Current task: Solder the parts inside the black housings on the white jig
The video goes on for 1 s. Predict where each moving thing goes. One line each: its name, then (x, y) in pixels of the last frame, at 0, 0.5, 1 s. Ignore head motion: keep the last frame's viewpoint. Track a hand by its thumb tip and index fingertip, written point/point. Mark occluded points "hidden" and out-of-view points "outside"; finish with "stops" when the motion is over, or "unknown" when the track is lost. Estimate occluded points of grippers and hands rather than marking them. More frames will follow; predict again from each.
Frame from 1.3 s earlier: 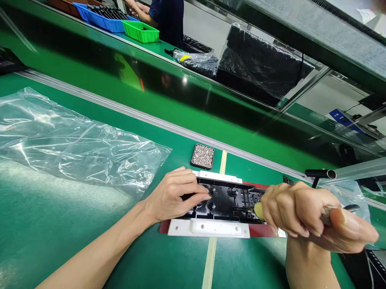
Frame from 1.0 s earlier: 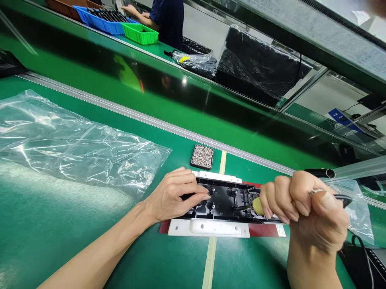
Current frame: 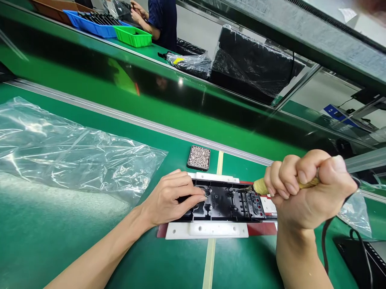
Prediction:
right hand: (324, 149)/(306, 183) (304, 153)/(291, 181) (304, 150)/(288, 180)

